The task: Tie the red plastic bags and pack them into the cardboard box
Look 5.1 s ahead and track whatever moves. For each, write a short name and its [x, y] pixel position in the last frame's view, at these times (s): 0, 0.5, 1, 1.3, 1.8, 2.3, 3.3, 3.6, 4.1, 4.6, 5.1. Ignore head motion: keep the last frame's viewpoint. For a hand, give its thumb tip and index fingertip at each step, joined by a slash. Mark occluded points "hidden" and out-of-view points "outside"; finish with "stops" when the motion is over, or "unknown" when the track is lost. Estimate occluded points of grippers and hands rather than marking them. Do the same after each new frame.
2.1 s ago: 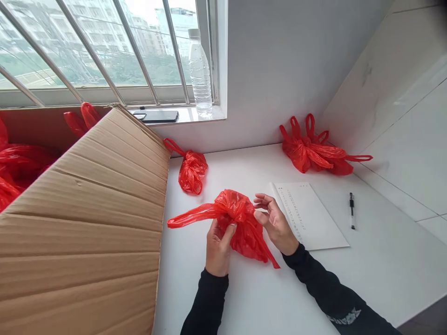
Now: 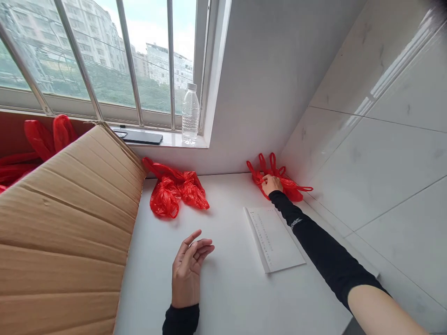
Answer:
knotted red plastic bag: [267, 184] [242, 187] [212, 254] [217, 256] [221, 255] [223, 259] [220, 260] [222, 261] [221, 258] stops
left hand: [198, 242]/[200, 232] [188, 258]/[182, 281] [204, 253]/[203, 253] [215, 250]/[214, 237] [223, 252]/[219, 237] [225, 253]/[220, 237] [221, 250]/[215, 237] [225, 252]/[216, 238] [221, 250]/[217, 238] stops
right hand: [262, 175]/[264, 173] [255, 176]/[252, 174] [233, 225]/[228, 219] [232, 231]/[224, 231] [234, 233]/[226, 229] [235, 236]/[233, 231] [228, 245]/[225, 235] [229, 242]/[227, 242] [230, 242]/[227, 242] [225, 252]/[223, 234] [228, 243]/[227, 241]

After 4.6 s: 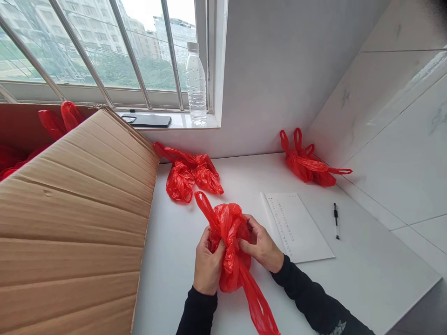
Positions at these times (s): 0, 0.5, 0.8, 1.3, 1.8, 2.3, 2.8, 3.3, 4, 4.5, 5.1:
knotted red plastic bag: [231, 246] [232, 242] [232, 242] [237, 234] [238, 233] [235, 248] [233, 251] [233, 249] stops
left hand: [231, 240]/[225, 225] [229, 238]/[229, 225] [231, 237]/[230, 222] [234, 240]/[231, 220] [233, 237]/[235, 228] [228, 237]/[228, 230] [232, 240]/[228, 229] [228, 238]/[226, 229] [228, 237]/[225, 228] [227, 239]/[224, 229] [225, 241]/[224, 233]
right hand: [236, 241]/[234, 221] [239, 231]/[238, 227] [241, 229]/[239, 226] [251, 220]/[246, 218] [253, 219]/[247, 214] [245, 234]/[238, 221] [243, 236]/[236, 226] [243, 236]/[235, 220] [240, 236]/[234, 220] [240, 235]/[234, 221] [241, 234]/[236, 224]

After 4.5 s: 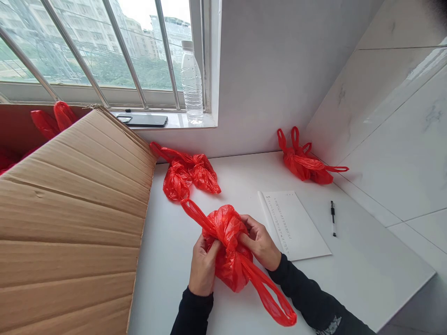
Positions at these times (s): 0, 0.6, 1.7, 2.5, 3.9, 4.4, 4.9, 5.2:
knotted red plastic bag: [228, 247] [229, 247] [229, 246] [230, 246] [238, 232] [235, 236] [223, 225] [222, 223]
left hand: [224, 238]/[222, 228] [222, 240]/[221, 233] [228, 241]/[224, 228] [227, 238]/[225, 228] [235, 242]/[229, 221] [228, 236]/[228, 226] [224, 241]/[214, 219] [221, 234]/[211, 219]
right hand: [236, 234]/[231, 220] [237, 233]/[233, 224] [238, 232]/[233, 223] [238, 234]/[233, 222] [251, 218]/[250, 210] [247, 219]/[245, 210] [238, 229]/[238, 210] [236, 237]/[235, 214]

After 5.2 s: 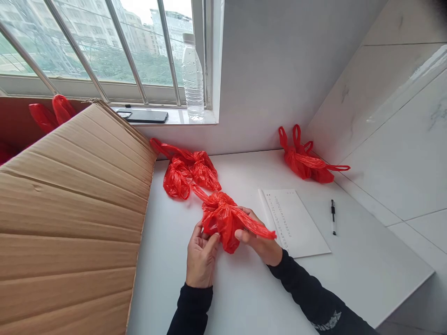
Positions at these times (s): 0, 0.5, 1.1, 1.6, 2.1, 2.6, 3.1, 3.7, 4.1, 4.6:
knotted red plastic bag: [222, 220] [224, 220] [225, 223] [223, 222] [223, 222] [223, 222] [223, 224] [229, 235] [236, 211] [226, 173]
left hand: [221, 230]/[211, 216] [223, 231]/[216, 225] [222, 232]/[218, 222] [218, 229]/[215, 220] [221, 230]/[215, 218] [221, 230]/[216, 219] [219, 231]/[213, 218] [223, 240]/[222, 225] [226, 240]/[220, 215] [211, 236]/[204, 215]
right hand: [236, 234]/[235, 211] [238, 231]/[234, 218] [240, 230]/[236, 213] [236, 235]/[230, 219] [237, 234]/[230, 220] [237, 237]/[231, 222] [238, 235]/[233, 226] [244, 221]/[241, 206] [249, 202]/[247, 192] [232, 182]/[235, 168]

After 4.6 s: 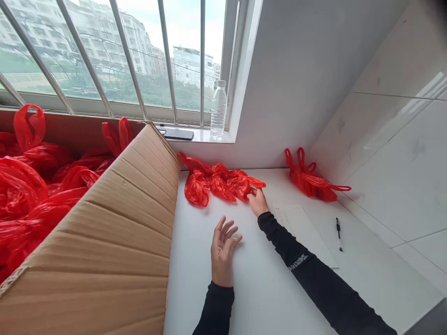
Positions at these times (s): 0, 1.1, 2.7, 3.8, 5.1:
knotted red plastic bag: [240, 184] [234, 174] stops
knotted red plastic bag: [302, 181] [308, 170] [264, 250] [272, 255] [272, 255]
left hand: [233, 235]/[225, 217] [236, 229]/[228, 214] [255, 241]/[250, 236] [252, 228]/[253, 226] [253, 233]/[252, 224]
right hand: [247, 191]/[249, 180] [301, 168]/[304, 164] [259, 228]/[254, 226] [260, 231]/[253, 225] [258, 232]/[252, 228]

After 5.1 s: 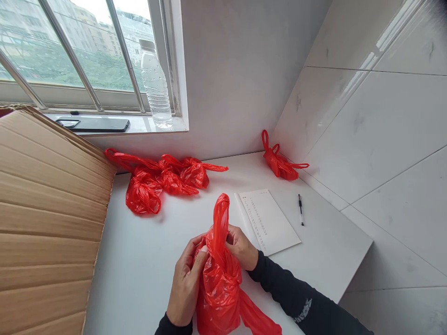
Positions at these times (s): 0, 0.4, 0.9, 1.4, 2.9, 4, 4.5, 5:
knotted red plastic bag: [219, 287] [220, 285] [220, 284] [221, 281] [218, 278] [217, 287] [219, 276] [218, 271]
right hand: [213, 246]/[209, 240] [215, 243]/[211, 238] [215, 244]/[212, 236] [220, 237]/[216, 230] [216, 238]/[215, 229] [212, 254]/[210, 243] [219, 237]/[219, 227] [221, 229]/[216, 226]

